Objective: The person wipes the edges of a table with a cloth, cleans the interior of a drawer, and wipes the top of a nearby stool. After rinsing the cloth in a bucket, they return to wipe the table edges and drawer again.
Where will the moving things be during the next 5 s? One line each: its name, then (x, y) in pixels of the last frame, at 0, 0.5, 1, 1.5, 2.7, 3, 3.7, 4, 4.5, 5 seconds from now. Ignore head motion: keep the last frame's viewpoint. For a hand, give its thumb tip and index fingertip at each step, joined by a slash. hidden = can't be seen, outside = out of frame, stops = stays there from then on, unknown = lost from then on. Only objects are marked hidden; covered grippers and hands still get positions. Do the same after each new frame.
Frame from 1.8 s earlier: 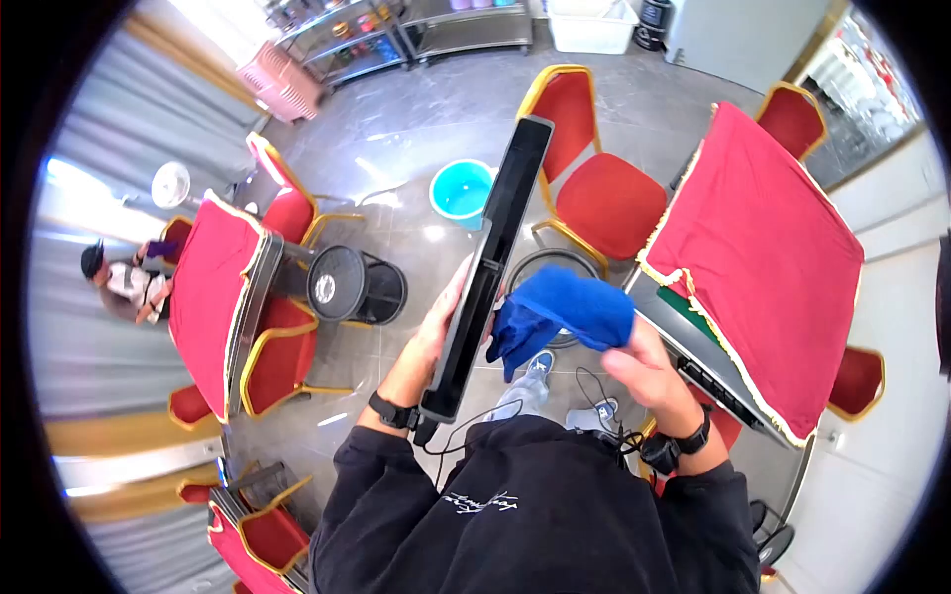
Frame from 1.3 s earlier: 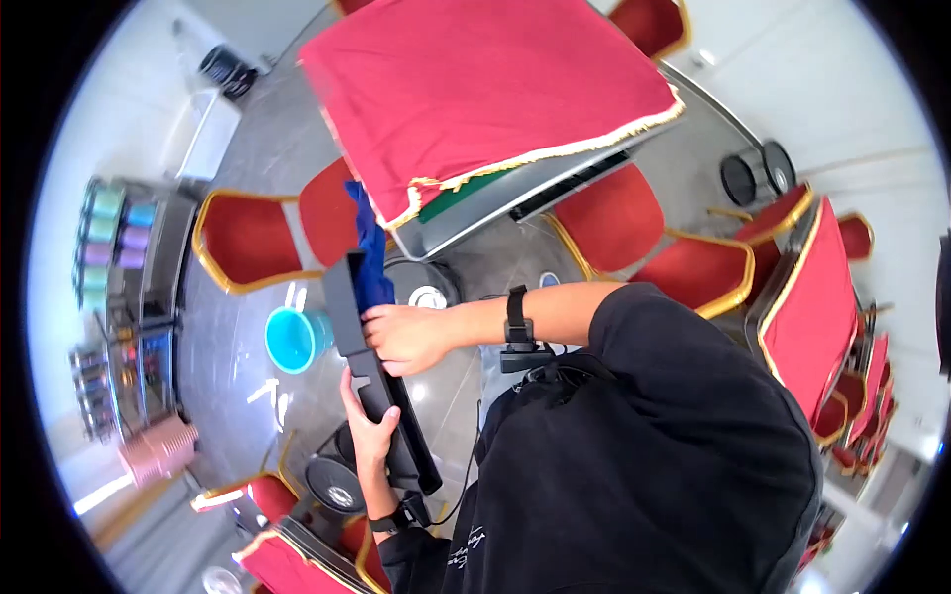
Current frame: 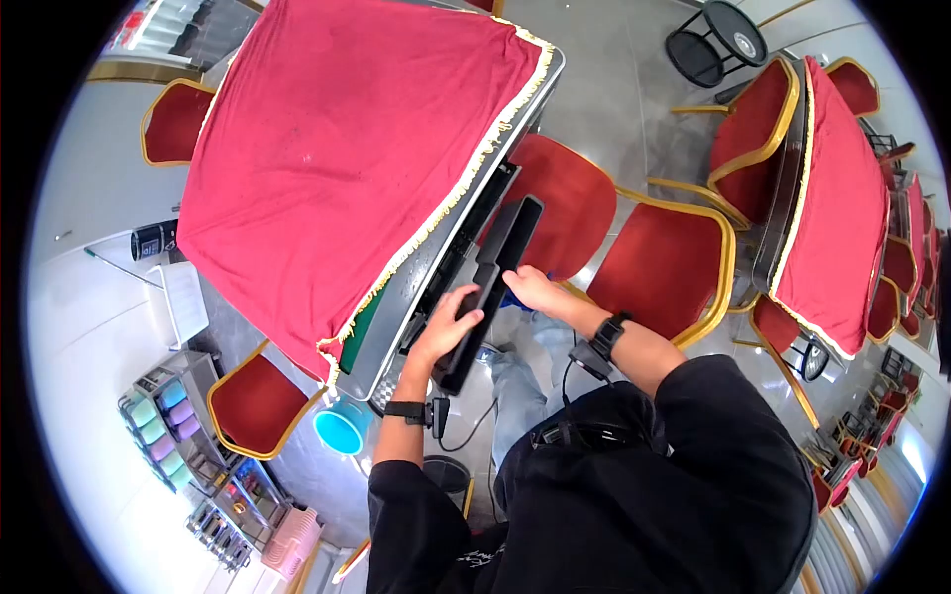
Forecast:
blue cleaning cloth: (514, 297) (504, 222) (490, 224) (524, 144) (411, 303) (361, 396) (379, 408) (418, 403) (376, 399) (387, 419)
long black plastic drawer: (489, 293) (469, 240) hidden hidden hidden hidden hidden hidden hidden hidden
left hand: (480, 316)/(474, 289) (458, 333)/(463, 332) (452, 268)/(452, 251) (504, 248)/(508, 243) (411, 317)/(426, 315) (370, 404)/(378, 408) (419, 424)/(410, 427) (416, 423)/(409, 425) (406, 428)/(410, 425) (407, 426)/(412, 419)
right hand: (503, 273)/(509, 283) (466, 236)/(481, 250) (478, 204)/(473, 213) (539, 136)/(524, 126) (435, 276)/(430, 275) (391, 401)/(363, 398) (401, 421)/(383, 418) (439, 406)/(421, 412) (376, 405)/(368, 395) (393, 421)/(383, 415)

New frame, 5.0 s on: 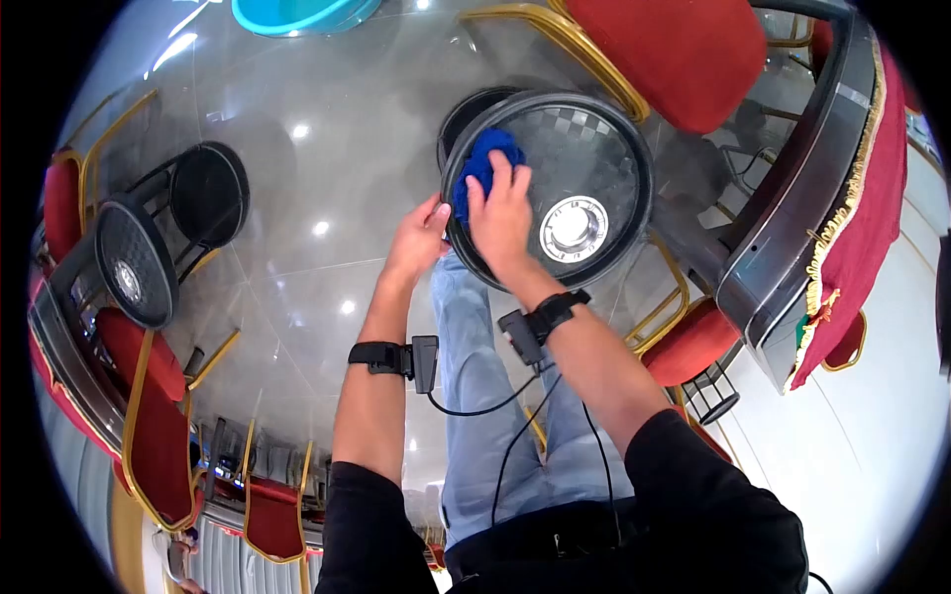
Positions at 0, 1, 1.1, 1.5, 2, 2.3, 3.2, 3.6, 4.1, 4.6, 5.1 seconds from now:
blue cleaning cloth: (487, 166) (469, 211) (493, 263) (619, 181) (552, 279) (671, 358) (770, 391) (749, 364) (734, 368) (612, 478) (356, 322)
red tablecloth with gold fringe: (862, 215) (862, 215) (862, 215) (862, 215) (862, 215) (862, 215) (827, 245) (819, 230) (810, 201) stops
left hand: (447, 205)/(442, 197) (446, 208)/(438, 176) (445, 207)/(438, 175) (446, 208)/(438, 174) (443, 209)/(436, 199) (423, 265)/(422, 254) (797, 340)/(828, 317) (809, 344)/(816, 330) (628, 423)/(626, 407) (350, 506)/(346, 494) (137, 521)/(125, 505)
right hand: (482, 184)/(504, 156) (479, 220)/(487, 192) (504, 279)/(505, 250) (621, 171)/(637, 159) (541, 304)/(540, 281) (670, 362)/(680, 347) (772, 397)/(767, 390) (756, 362)/(756, 349) (745, 367)/(743, 355) (654, 458)/(618, 464) (392, 260)/(342, 252)

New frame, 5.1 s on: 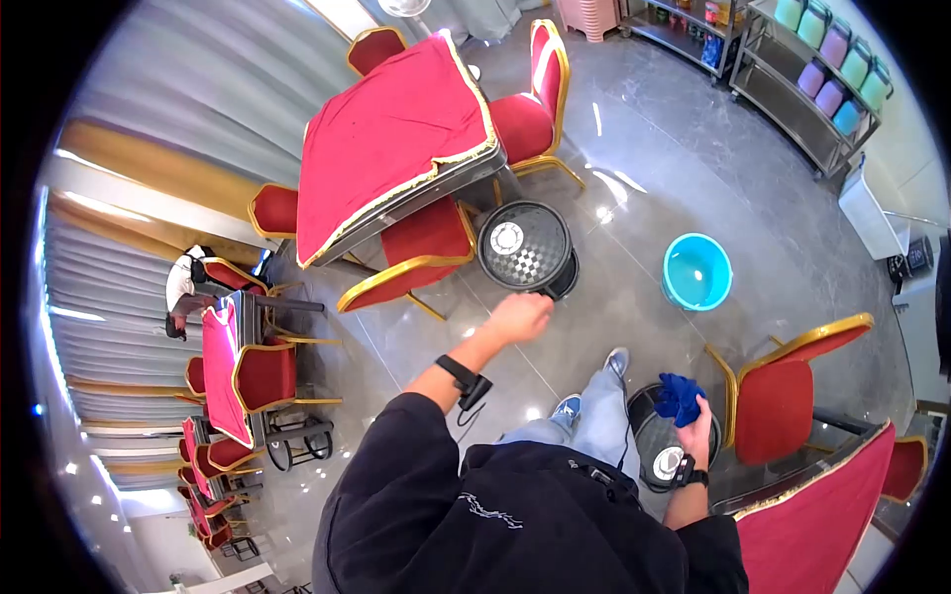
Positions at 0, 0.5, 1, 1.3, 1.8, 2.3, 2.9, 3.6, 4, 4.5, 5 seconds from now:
blue cleaning cloth: (679, 398) (713, 295) (687, 292) (692, 277) (696, 275) (697, 274) (700, 278) (705, 270) (706, 281) (695, 259) (732, 269)
left hand: (543, 320)/(544, 311) (661, 261)/(662, 259) (672, 278)/(671, 280) (684, 262)/(682, 275) (697, 270)/(699, 282) (696, 274)/(698, 284) (705, 279)/(699, 277) (707, 270)/(704, 272) (708, 281)/(710, 276) (701, 252)/(691, 249) (725, 250)/(720, 253)
right hand: (702, 395)/(691, 388) (718, 281)/(714, 291) (685, 292)/(694, 294) (690, 280)/(692, 278) (696, 270)/(702, 271) (700, 265)/(707, 265) (707, 276)/(702, 277) (713, 267)/(710, 269) (700, 274)/(701, 272) (695, 282)/(693, 295) (741, 258)/(735, 255)

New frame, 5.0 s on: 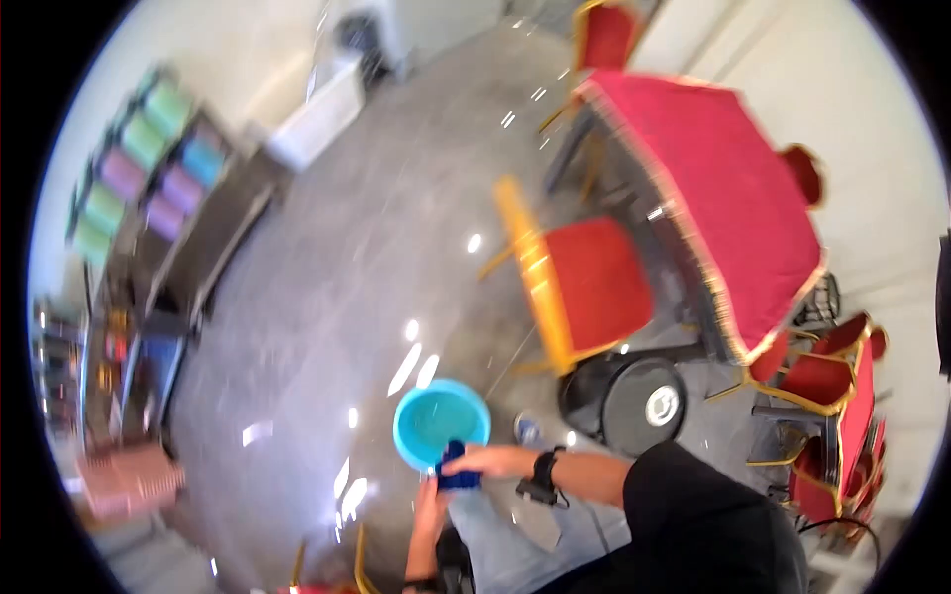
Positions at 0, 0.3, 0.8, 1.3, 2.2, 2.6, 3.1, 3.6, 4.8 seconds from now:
blue cleaning cloth: (458, 468) (606, 479) (760, 567) (814, 550) (874, 442) (872, 454) (839, 469) (832, 509) (839, 506)
red tablecloth with gold fringe: hidden (859, 419) (859, 419) (859, 419) (859, 419) (860, 416) (854, 423) (848, 441) (850, 426)
left hand: (434, 479)/(437, 475) (425, 510)/(426, 490) (732, 562)/(745, 529) (823, 540)/(819, 533) (878, 420)/(874, 420) (859, 419)/(858, 417) (847, 456)/(849, 460) (846, 450)/(844, 453) (853, 429)/(854, 428)
right hand: (445, 471)/(440, 471) (608, 478)/(596, 473) (774, 562)/(762, 557) (820, 555)/(811, 554) (879, 445)/(877, 436) (875, 447)/(872, 445) (839, 470)/(839, 473) (837, 506)/(835, 508) (842, 502)/(842, 505)

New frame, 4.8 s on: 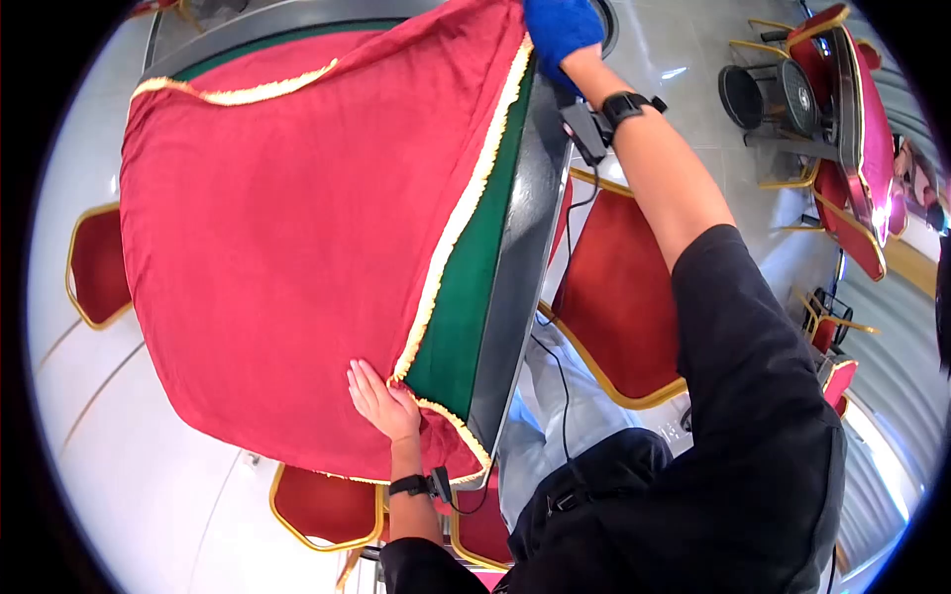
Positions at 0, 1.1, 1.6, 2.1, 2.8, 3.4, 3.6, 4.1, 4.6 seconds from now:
blue cleaning cloth: (562, 30) (459, 469) (480, 435) (537, 260) (579, 100) (499, 488) (534, 368) (526, 396) (699, 448)
red tablecloth with gold fringe: (297, 245) (308, 398) (307, 404) (292, 290) (306, 254) (304, 370) (297, 377) (300, 327) (297, 388)
left hand: (389, 386)/(359, 360) (380, 485)/(372, 481) (403, 482)/(376, 472) (411, 478)/(378, 467) (413, 479)/(378, 464) (410, 477)/(375, 466) (404, 480)/(380, 475) (478, 505)/(474, 499) (477, 476)/(468, 465)
right hand: (535, 10)/outside (471, 487)/(453, 477) (464, 433)/(460, 416) (546, 211)/(567, 186) (546, 72)/(552, 41) (488, 483)/(479, 463) (516, 337)/(483, 338) (526, 353)/(505, 353) (694, 458)/(659, 444)

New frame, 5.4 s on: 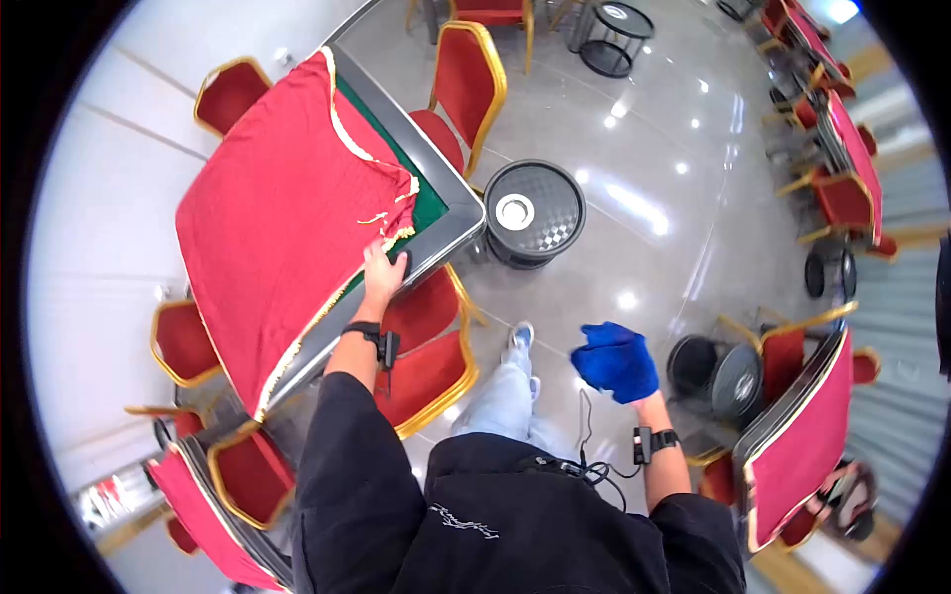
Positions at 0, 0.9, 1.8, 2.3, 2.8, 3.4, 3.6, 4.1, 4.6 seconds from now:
blue cleaning cloth: (615, 361) (445, 182) (436, 190) (413, 239) (444, 138) (468, 226) (462, 217) (385, 118) (403, 150)
red tablecloth with gold fringe: (282, 223) (301, 266) (298, 268) (298, 268) (298, 268) (298, 268) (294, 256) (308, 266) (300, 249)
left hand: (403, 254)/(381, 240) (384, 267)/(376, 270) (398, 453)/(404, 449) (453, 548)/(456, 545) (413, 551)/(414, 547) (404, 268)/(391, 263) (374, 256)/(348, 252) (387, 260)/(377, 258) (412, 231)/(406, 233)
right hand: (586, 362)/(579, 334) (428, 176)/(447, 159) (434, 194)/(423, 172) (411, 277)/(393, 255) (432, 115)/(421, 136) (471, 245)/(479, 193) (460, 232)/(473, 182) (360, 108)/(385, 83) (400, 156)/(417, 121)

